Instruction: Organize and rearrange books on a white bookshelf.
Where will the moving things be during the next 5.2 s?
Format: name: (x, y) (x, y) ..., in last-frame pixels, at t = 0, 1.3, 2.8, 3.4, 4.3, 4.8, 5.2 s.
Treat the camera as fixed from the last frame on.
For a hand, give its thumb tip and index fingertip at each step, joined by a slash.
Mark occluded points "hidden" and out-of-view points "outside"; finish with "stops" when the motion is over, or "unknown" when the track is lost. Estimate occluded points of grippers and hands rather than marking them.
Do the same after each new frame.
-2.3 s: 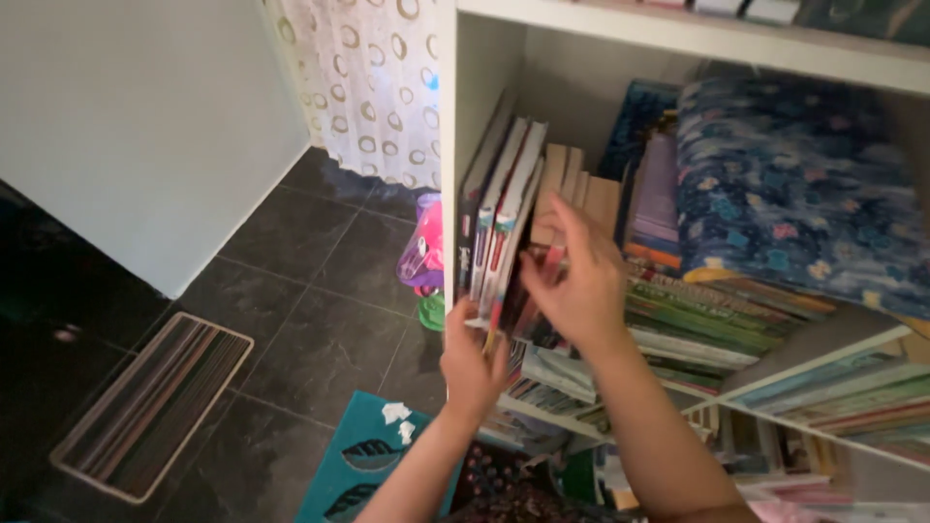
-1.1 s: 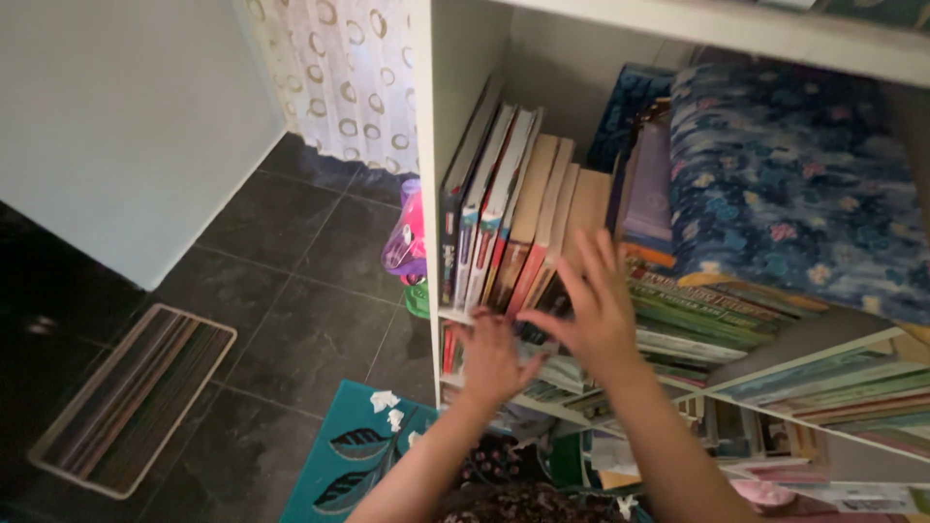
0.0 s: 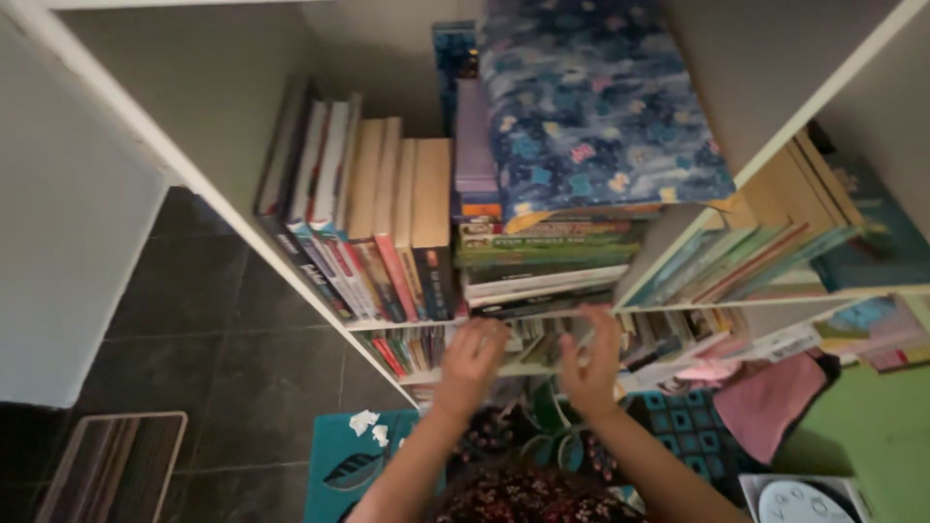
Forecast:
blue floral fabric pouch: (599, 109) (599, 109) (602, 100) (625, 259) outside (850, 241) (869, 240)
left hand: (500, 346)/(504, 331) (475, 328)/(460, 303) (497, 251)/(543, 257) (557, 337)/(557, 298) (908, 376)/(880, 286) (809, 349)/(783, 295) (509, 337)/(500, 316)
right hand: (563, 339)/(576, 314) (591, 313)/(602, 293) (677, 149)/(623, 150) (658, 412)/(679, 367) outside (900, 300)/(865, 298) (651, 383)/(631, 353)

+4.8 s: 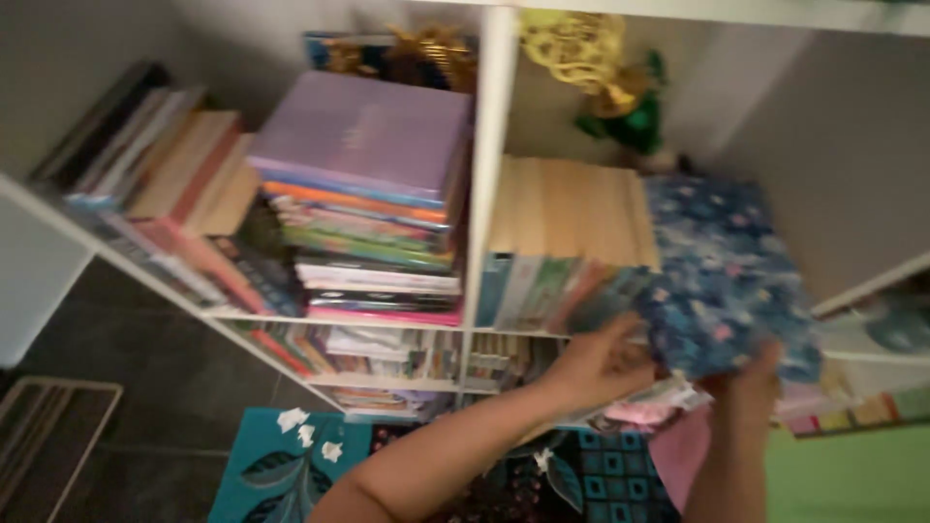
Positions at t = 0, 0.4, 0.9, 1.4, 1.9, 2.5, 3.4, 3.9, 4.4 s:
blue floral fabric pouch: (722, 273) (738, 274) (738, 274) (738, 274) (738, 274) (738, 274) (751, 286) (753, 300) (706, 215)
left hand: (643, 373)/(635, 317) (367, 326)/(362, 305) (341, 338)/(315, 300) (359, 342)/(322, 297) (360, 342)/(323, 297) (376, 364)/(337, 311) (575, 378)/(597, 347) (711, 371)/(690, 326) (621, 349)/(610, 283)
right hand: (765, 338)/(746, 333) (506, 389)/(501, 359) (434, 331)/(470, 297) (442, 318)/(472, 306) (443, 319)/(469, 309) (443, 316)/(461, 312) (775, 359)/(770, 340) (747, 359)/(758, 353) (671, 342)/(713, 306)

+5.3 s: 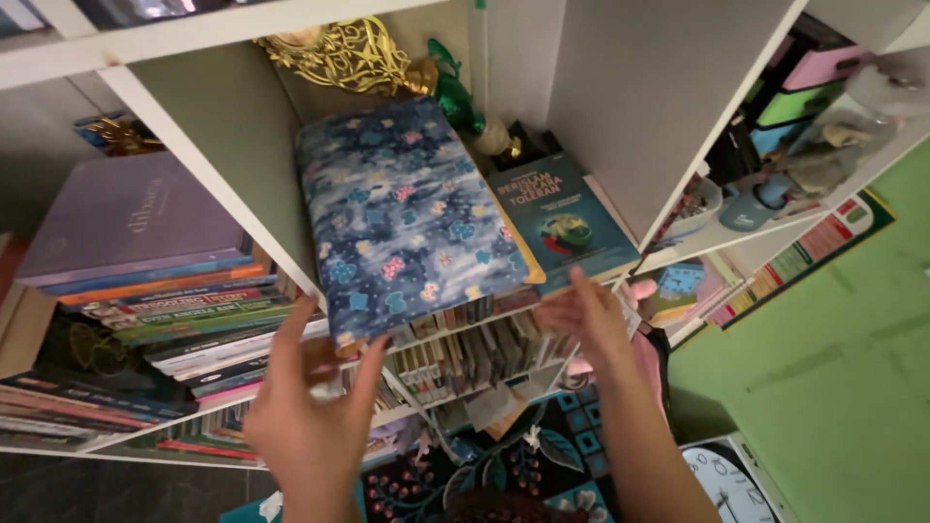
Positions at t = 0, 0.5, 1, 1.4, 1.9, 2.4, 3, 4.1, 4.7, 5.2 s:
teal book 'Berislam Secara Toleran': (561, 225) (636, 228) (646, 229) (582, 227) (555, 236) (548, 229) (568, 215) (605, 275) (595, 264) (645, 244)
left hand: (376, 341)/(320, 303) (352, 352)/(316, 309) (535, 347)/(557, 344) (541, 301)/(556, 300) (526, 304)/(533, 308) (543, 301)/(537, 309) (557, 298)/(555, 266) (610, 338)/(624, 301) (591, 297)/(553, 255) (635, 409)/(574, 336)
right hand: (586, 271)/(556, 294) (669, 288)/(670, 282) (732, 259)/(737, 231) (679, 224)/(666, 199) (647, 270)/(675, 196) (645, 250)/(648, 227) (639, 244)/(634, 233) (705, 310)/(665, 271) (679, 250)/(636, 242) (626, 344)/(639, 288)

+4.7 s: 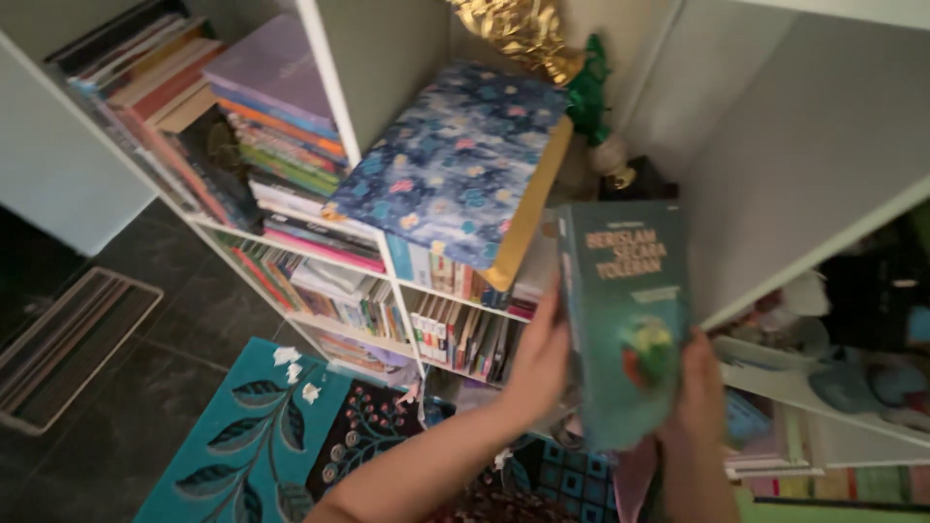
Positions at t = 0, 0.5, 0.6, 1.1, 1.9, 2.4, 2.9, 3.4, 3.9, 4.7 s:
teal book 'Berislam Secara Toleran': (628, 320) (650, 318) (578, 322) (222, 177) (163, 93) (167, 83) stops
lilac book 'dibaca': (273, 68) (273, 68) (273, 68) (273, 68) (273, 68) (261, 88) (276, 91) (276, 91) (274, 85) (377, 247)
left hand: (569, 324)/(562, 272) (498, 400)/(488, 317) (416, 387)/(419, 320) (108, 283)/(32, 183) (85, 133)/(35, 91) (117, 182)/(82, 140) (239, 194)/(188, 128) (258, 165)/(209, 107) (199, 161)/(174, 95) (349, 374)/(360, 360)
right hand: (704, 349)/(674, 321) (574, 383)/(606, 338) (546, 414)/(598, 341) (240, 276)/(268, 215) (173, 192)/(210, 156) (287, 153)/(308, 105) (314, 193)/(364, 153) (314, 177)/(329, 130) (321, 163)/(316, 118) (411, 339)/(388, 350)

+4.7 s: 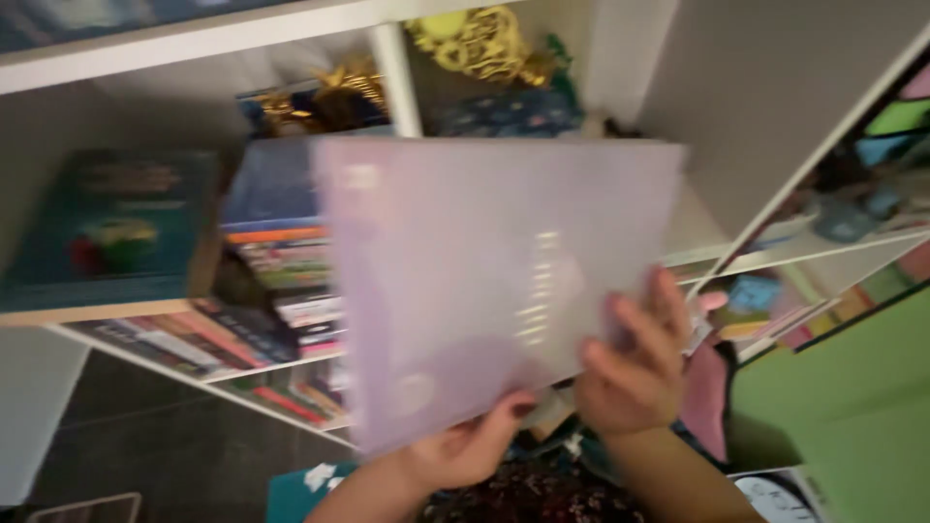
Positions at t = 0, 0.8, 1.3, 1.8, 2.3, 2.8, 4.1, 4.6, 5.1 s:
lilac book 'dibaca': (494, 276) (668, 207) (656, 221) (661, 211) (662, 212) (658, 212) hidden hidden hidden
green book 'Nabi Muhammad': (291, 276) (291, 276) (291, 276) (291, 276) (291, 276) (291, 276) (291, 276) (340, 288) (345, 287)
stack of books with blue 'Siti Asiah' cover: (279, 203) (279, 203) (279, 203) (279, 203) (279, 203) (279, 203) (279, 203) (317, 214) (321, 208)
left hand: (514, 411)/(518, 392) (670, 255)/(664, 259) (666, 279)/(656, 272) (636, 275)/(642, 250) (646, 263)/(647, 250) (644, 263)/(644, 251) (348, 326)/(263, 309) (350, 331)/(283, 309) (335, 342)/(286, 307)
right hand: (581, 336)/(588, 350) (729, 248)/(736, 238) (710, 256)/(700, 241) (704, 246)/(698, 230) (700, 247)/(698, 228) (699, 248)/(695, 229) (434, 336)/(458, 275) (424, 283)/(428, 269) (426, 282)/(431, 266)

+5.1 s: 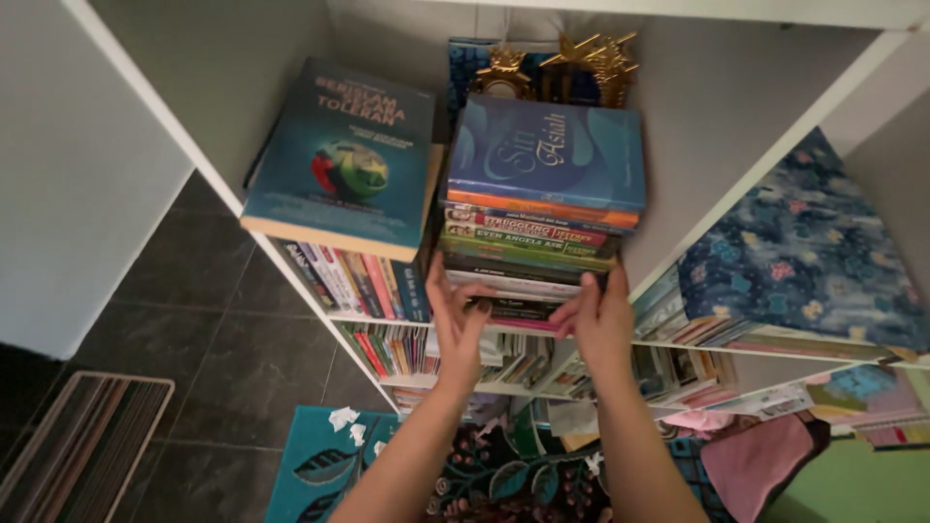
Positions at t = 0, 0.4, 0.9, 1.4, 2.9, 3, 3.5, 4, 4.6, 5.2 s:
green book 'Nabi Muhammad': (526, 257) (526, 254) (528, 282) (528, 292) (528, 292) (528, 292) (528, 298) (517, 314) (515, 327) (508, 387)
stack of books with blue 'Siti Asiah' cover: (543, 170) (546, 166) (546, 189) (549, 197) (549, 197) (549, 197) (554, 202) (551, 217) (551, 228) (556, 234)
left hand: (485, 307)/(440, 255) (478, 315)/(449, 270) (505, 346)/(472, 291) (513, 339)/(479, 294) (474, 340)/(474, 325) (463, 313)/(491, 316) (498, 292)/(509, 288) (500, 306)/(497, 289) (488, 318)/(493, 307) (458, 398)/(460, 365)
right hand: (590, 274)/(593, 257) (580, 276)/(598, 250) (579, 305)/(594, 281) (601, 318)/(615, 311) (565, 325)/(600, 313) (583, 336)/(598, 340) (595, 297)/(577, 294) (571, 352)/(584, 312) (544, 310)/(520, 225) (551, 298)/(542, 238)

